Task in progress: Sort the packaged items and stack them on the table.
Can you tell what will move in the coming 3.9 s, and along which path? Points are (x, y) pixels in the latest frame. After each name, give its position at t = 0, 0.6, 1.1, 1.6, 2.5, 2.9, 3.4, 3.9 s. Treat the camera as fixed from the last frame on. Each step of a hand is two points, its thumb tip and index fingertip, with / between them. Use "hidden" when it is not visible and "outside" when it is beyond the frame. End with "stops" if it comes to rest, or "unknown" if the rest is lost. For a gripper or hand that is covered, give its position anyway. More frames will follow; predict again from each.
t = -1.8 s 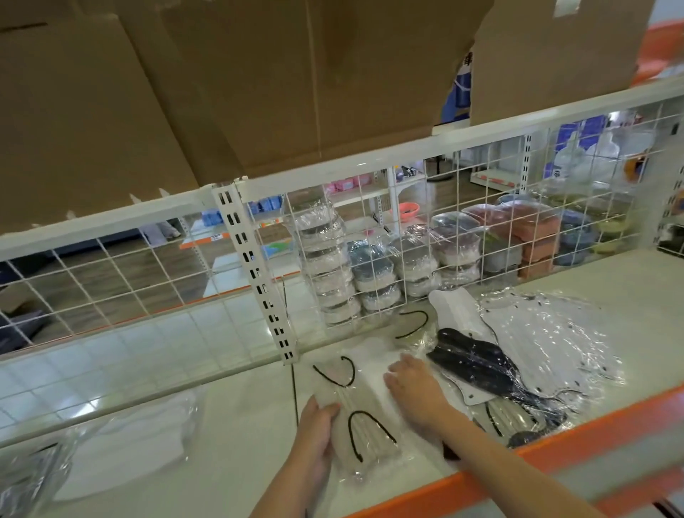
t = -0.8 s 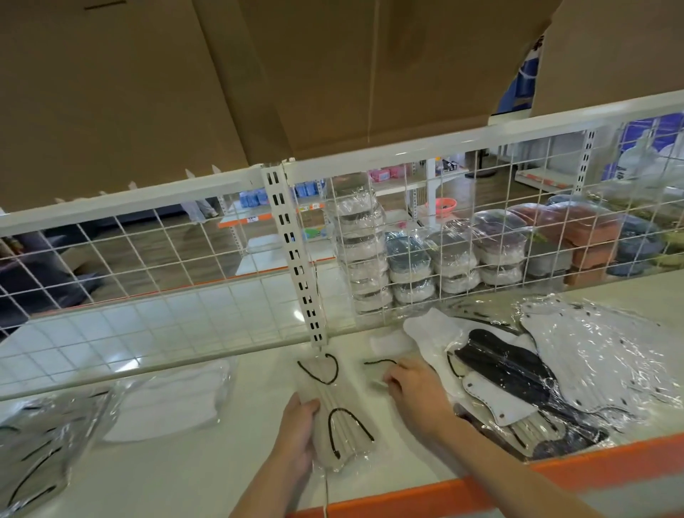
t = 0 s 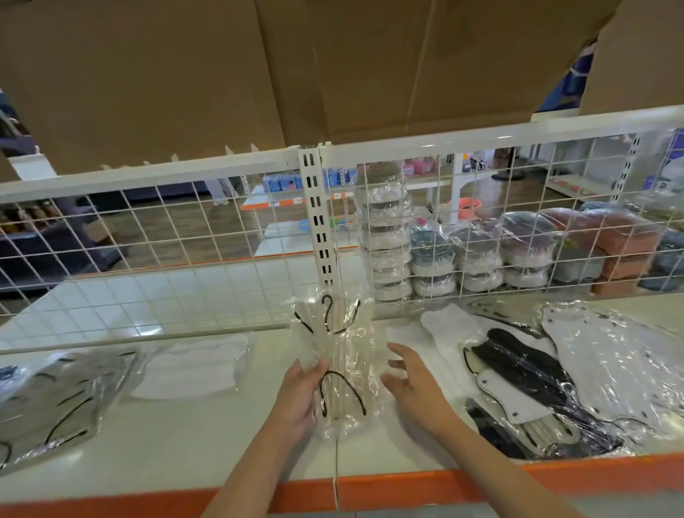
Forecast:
beige packaged masks with black loops: (336, 365) (331, 362) (342, 381) (226, 395) outside outside (42, 398) hidden
left hand: (332, 364)/(336, 357) (328, 343)/(323, 329) (298, 381)/(279, 358) (207, 397)/(191, 378) (17, 461)/(22, 437) (90, 415)/(94, 410) (315, 379)/(314, 373) (440, 387)/(441, 386)
right hand: (382, 374)/(379, 349) (362, 375)/(370, 346) (392, 375)/(393, 355) (289, 375)/(293, 374) (56, 434)/(48, 429) (138, 401)/(142, 383) (373, 386)/(368, 369) (528, 392)/(533, 363)

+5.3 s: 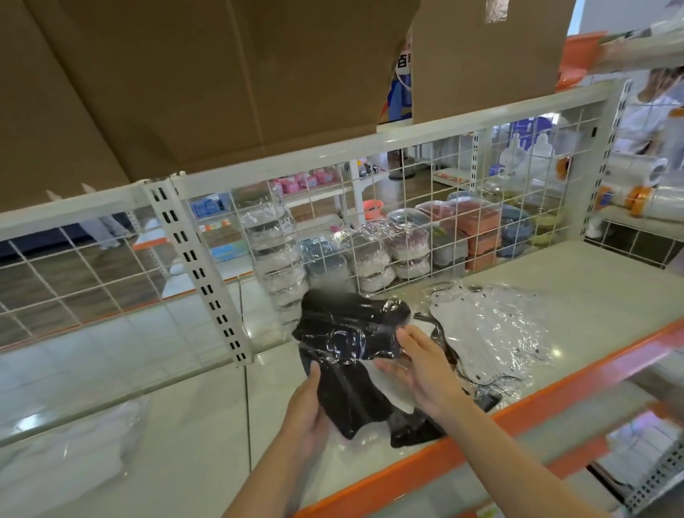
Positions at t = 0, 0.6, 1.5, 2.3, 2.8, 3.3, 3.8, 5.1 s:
black packaged masks: (347, 368) (334, 386) (342, 398) (338, 410) (325, 440) (237, 406) (193, 428) outside
black packaged mask: hidden (446, 339) (451, 360) (363, 338) (348, 427) hidden hidden hidden
beige packaged mask with black loops: hidden (414, 369) (405, 384) stops
left hand: (322, 364)/(344, 369) (331, 400)/(337, 377) (334, 413)/(340, 389) (318, 384)/(328, 384) (330, 391)/(341, 402) (277, 382)/(268, 372) (179, 416)/(180, 401) outside
right hand: (395, 332)/(385, 335) (443, 363)/(440, 345) (433, 350)/(442, 339) (409, 341)/(410, 334) (339, 361)/(328, 343) (287, 404)/(282, 378) (298, 390)/(298, 387) outside

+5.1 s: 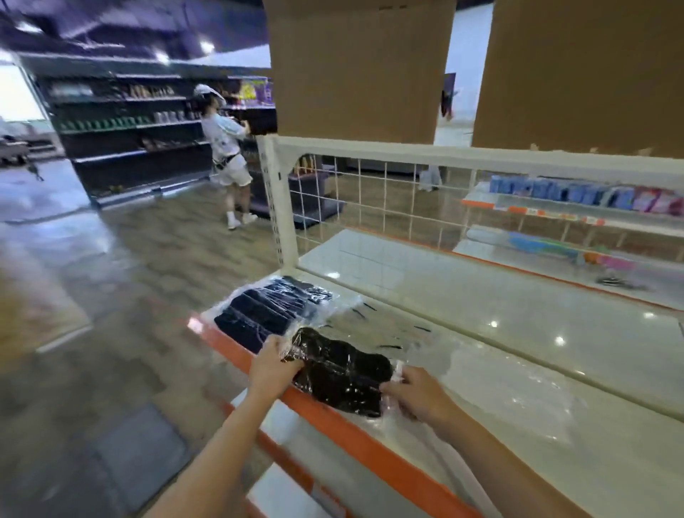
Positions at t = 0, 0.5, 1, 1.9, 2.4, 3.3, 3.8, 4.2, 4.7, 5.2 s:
black packaged masks: (338, 371) (252, 321) (248, 319) hidden hidden hidden hidden hidden hidden hidden
left hand: (300, 361)/(287, 347) (243, 336)/(252, 328) (258, 339)/(253, 342) (612, 448)/(604, 439) outside outside outside outside outside outside
right hand: (381, 387)/(390, 389) (283, 333)/(281, 330) (295, 338)/(290, 336) outside/(675, 477) outside outside outside outside outside outside

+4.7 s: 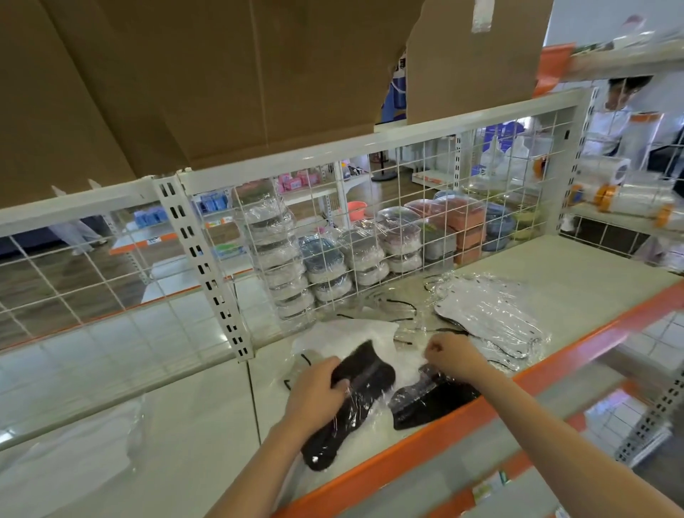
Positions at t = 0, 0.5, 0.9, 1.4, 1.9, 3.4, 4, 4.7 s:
black packaged mask: (348, 404) (338, 384) (332, 394) (334, 388) (326, 381) (333, 382) (348, 373) (322, 376)
black packaged mask: (433, 399) (433, 388) (429, 388) (404, 323) (341, 372) hidden hidden hidden
black packaged mask: hidden hidden hidden hidden (463, 347) (451, 354) (348, 359) hidden
left hand: (348, 374)/(346, 377) (318, 367)/(330, 357) (313, 375)/(325, 362) (312, 372)/(321, 361) (315, 375)/(320, 366) (330, 381)/(332, 370) (333, 367)/(348, 362) (304, 365)/(311, 360)
right hand: (426, 351)/(431, 363) (437, 377)/(444, 339) (428, 386)/(448, 357) (420, 321)/(417, 318) (339, 388)/(363, 398) (432, 366)/(434, 354) (350, 346)/(337, 352) (321, 359)/(333, 322)

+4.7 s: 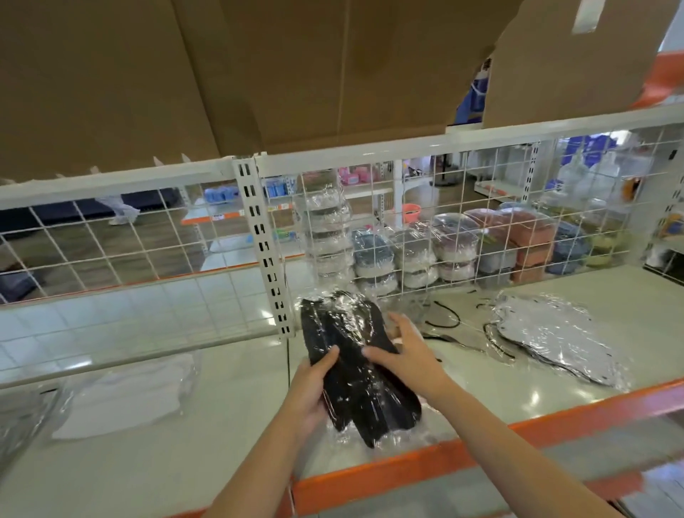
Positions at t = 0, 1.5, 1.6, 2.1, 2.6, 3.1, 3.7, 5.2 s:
black packaged mask: (358, 365) (244, 399) (242, 406) (163, 423) outside outside outside hidden
white packaged mask: (411, 350) (411, 350) (411, 350) (411, 350) hidden hidden hidden (379, 346)
left hand: (342, 352)/(348, 348) (198, 418)/(173, 401) (207, 438)/(183, 414) (113, 442)/(77, 423) outside outside outside (349, 389)/(354, 376)
right hand: (360, 349)/(376, 316) (293, 390)/(298, 377) (289, 395)/(292, 377) (200, 409)/(210, 388) outside outside outside (375, 386)/(389, 358)

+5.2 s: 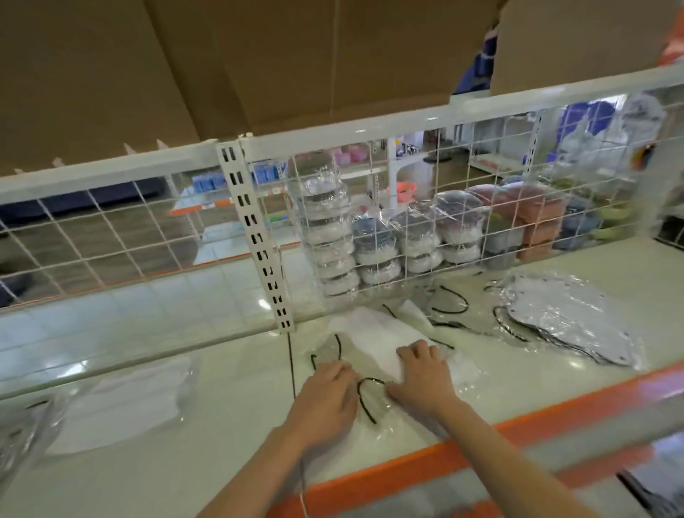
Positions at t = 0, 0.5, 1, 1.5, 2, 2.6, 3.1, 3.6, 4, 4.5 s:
beige packaged mask with black loops: (351, 379) (304, 377) (236, 408) stops
white packaged mask: (387, 340) (373, 343) (373, 349) (306, 356) (350, 428) (318, 397) (315, 405) (325, 409) (342, 412) (348, 416)
white packaged mask: hidden (429, 332) (429, 332) (387, 324) (363, 403) hidden hidden hidden hidden hidden
white packaged mask: hidden hidden hidden (383, 361) (383, 361) (383, 361) (383, 349) (328, 400) (349, 421) (359, 425)
beige packaged mask with black loops: (417, 326) (417, 326) (417, 326) (417, 326) (417, 326) (440, 333) (439, 340) stops
left hand: (357, 386)/(361, 370) (318, 385)/(316, 386) (350, 350)/(348, 351) (292, 351)/(297, 343) (359, 389)/(357, 390) (305, 388)/(312, 382) (299, 394)/(307, 386) (341, 376)/(346, 409) (316, 368)/(337, 383) (343, 408)/(336, 393)
right hand: (384, 380)/(396, 349) (402, 358)/(404, 352) (410, 358)/(394, 339) (422, 333)/(424, 332) (375, 365)/(369, 351) (416, 353)/(411, 334) (412, 363)/(413, 354) (363, 375)/(362, 379) (367, 366)/(344, 350) (352, 391)/(371, 351)

